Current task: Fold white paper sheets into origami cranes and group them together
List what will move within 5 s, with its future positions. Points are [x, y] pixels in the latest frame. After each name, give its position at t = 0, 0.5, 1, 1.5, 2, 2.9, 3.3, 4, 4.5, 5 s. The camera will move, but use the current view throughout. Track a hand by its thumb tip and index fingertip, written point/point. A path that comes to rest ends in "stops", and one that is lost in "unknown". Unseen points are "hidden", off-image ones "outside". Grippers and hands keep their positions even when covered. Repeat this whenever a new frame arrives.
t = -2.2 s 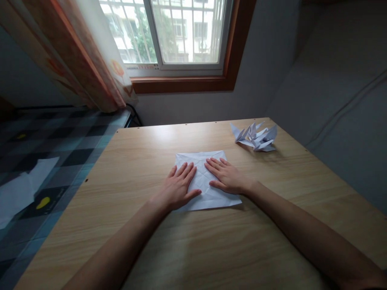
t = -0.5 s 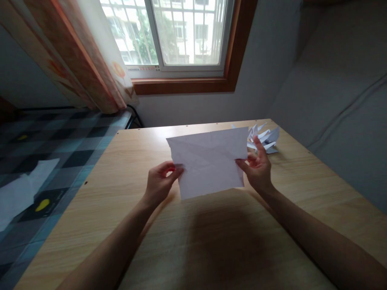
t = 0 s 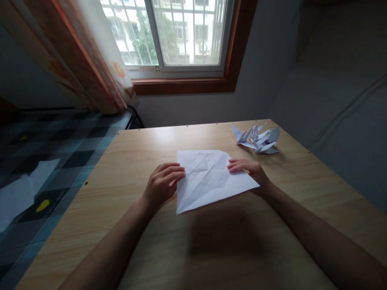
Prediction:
creased white paper sheet: [209, 177] [207, 174] [206, 170] [202, 172] [203, 173] [204, 180] [201, 175] [198, 179] [194, 175] [193, 173]
left hand: [182, 177]/[186, 178] [178, 185]/[191, 177] [184, 177]/[176, 190] [201, 198]/[205, 176] [187, 182]/[185, 166] [189, 187]/[188, 167] [201, 199]/[204, 183] [201, 198]/[194, 192] [197, 191]/[194, 194] [196, 186]/[200, 183]
right hand: [234, 177]/[232, 174] [230, 187]/[222, 173] [227, 171]/[228, 161] [213, 193]/[207, 172] [218, 189]/[219, 166] [223, 183]/[218, 166] [213, 187]/[219, 166] [217, 209]/[214, 195] [215, 194]/[213, 186] [216, 177]/[213, 170]

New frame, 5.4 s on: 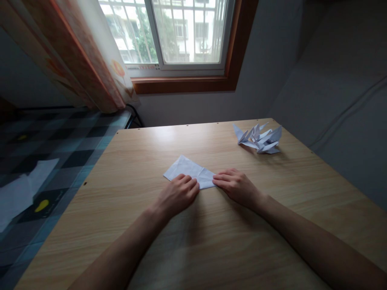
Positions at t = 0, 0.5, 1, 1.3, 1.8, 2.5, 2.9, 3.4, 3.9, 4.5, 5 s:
creased white paper sheet: [192, 173] [190, 160] [202, 167] [202, 180] [201, 176] [201, 177] [202, 178] [202, 179] [195, 177] [197, 175] [200, 173]
left hand: [197, 190]/[196, 191] [187, 174]/[186, 175] [191, 173]/[180, 171] [190, 181]/[190, 182] [196, 190]/[202, 180] [198, 194]/[205, 183] [201, 189]/[207, 179] [205, 197]/[207, 178] [194, 186]/[201, 180] [196, 175]/[188, 163] [195, 174]/[185, 160]
right hand: [219, 184]/[212, 185] [232, 173]/[226, 157] [222, 180]/[210, 176] [218, 189]/[211, 190] [218, 179]/[217, 172] [215, 181]/[207, 176] [216, 180]/[207, 176] [228, 173]/[220, 170] [233, 172]/[225, 164] [228, 167]/[224, 163] [205, 173]/[211, 176]

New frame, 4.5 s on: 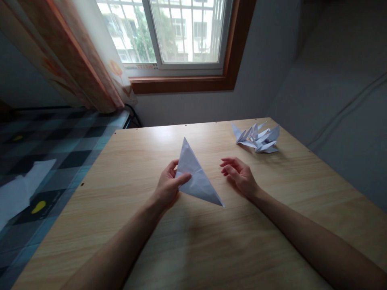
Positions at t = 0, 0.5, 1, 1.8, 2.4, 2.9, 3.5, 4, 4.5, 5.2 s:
creased white paper sheet: [195, 175] [197, 172] [195, 170] [197, 175] [202, 177] [200, 183] [200, 186] [198, 183] [199, 185] [200, 179]
right hand: [226, 167]/[222, 162] [203, 172]/[209, 175] [194, 184]/[199, 177] [198, 178]/[203, 166] [205, 168]/[210, 161] [207, 173]/[200, 169] [213, 184]/[204, 180] [199, 200]/[200, 172] [207, 203]/[209, 175] [215, 190]/[207, 182]

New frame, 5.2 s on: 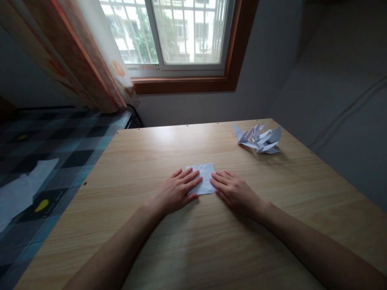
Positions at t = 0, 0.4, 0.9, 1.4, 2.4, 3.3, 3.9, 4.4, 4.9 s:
left hand: [197, 196]/[201, 180] [199, 196]/[198, 184] [198, 203]/[197, 188] [194, 181]/[191, 186] [196, 190]/[201, 187] [200, 197]/[202, 176] [199, 199]/[203, 177] [202, 198]/[204, 177] [204, 197]/[205, 178]
right hand: [217, 190]/[209, 182] [215, 195]/[209, 193] [216, 188]/[216, 192] [217, 185]/[212, 185] [225, 189]/[217, 191] [222, 184]/[213, 186] [212, 178]/[206, 176] [210, 173]/[208, 169] [211, 178]/[208, 179]

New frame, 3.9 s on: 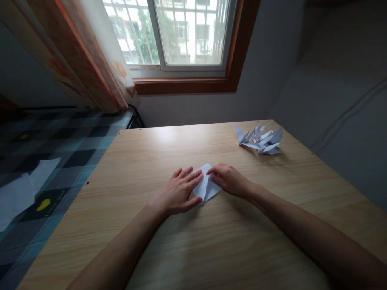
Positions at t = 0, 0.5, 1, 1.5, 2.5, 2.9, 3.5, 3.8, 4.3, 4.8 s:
creased white paper sheet: [206, 183] [206, 182] [204, 180] [203, 181] [204, 183] [206, 177] [206, 178] [206, 178] [205, 177] [202, 175]
left hand: [201, 199]/[204, 177] [204, 198]/[206, 177] [206, 197]/[207, 178] [207, 199]/[204, 176] [206, 205]/[199, 170] [204, 198]/[192, 192] [196, 187]/[196, 183] [197, 188]/[196, 183] [198, 185]/[192, 188] [197, 183]/[193, 190]
right hand: [214, 178]/[207, 176] [211, 173]/[210, 169] [212, 178]/[210, 180] [210, 186]/[208, 172] [214, 189]/[210, 181] [219, 181]/[213, 173] [221, 182]/[213, 171] [220, 177]/[214, 173] [218, 174]/[218, 178] [208, 184]/[204, 184]

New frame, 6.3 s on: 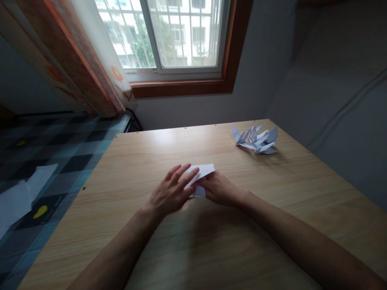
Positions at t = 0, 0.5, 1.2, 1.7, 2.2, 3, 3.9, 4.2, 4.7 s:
left hand: [192, 192]/[198, 187] [195, 188]/[196, 184] [198, 183]/[196, 181] [192, 178]/[186, 155] [190, 175]/[190, 159] [187, 172]/[190, 168] [186, 173]/[192, 172] [189, 176]/[193, 168] [196, 189]/[202, 190]
right hand: [203, 188]/[195, 185] [213, 187]/[207, 190] [215, 191]/[207, 191] [209, 192]/[206, 195] [209, 194]/[206, 195] [206, 199]/[200, 198] [214, 180]/[204, 181] [213, 179]/[210, 179] [212, 182]/[209, 180]

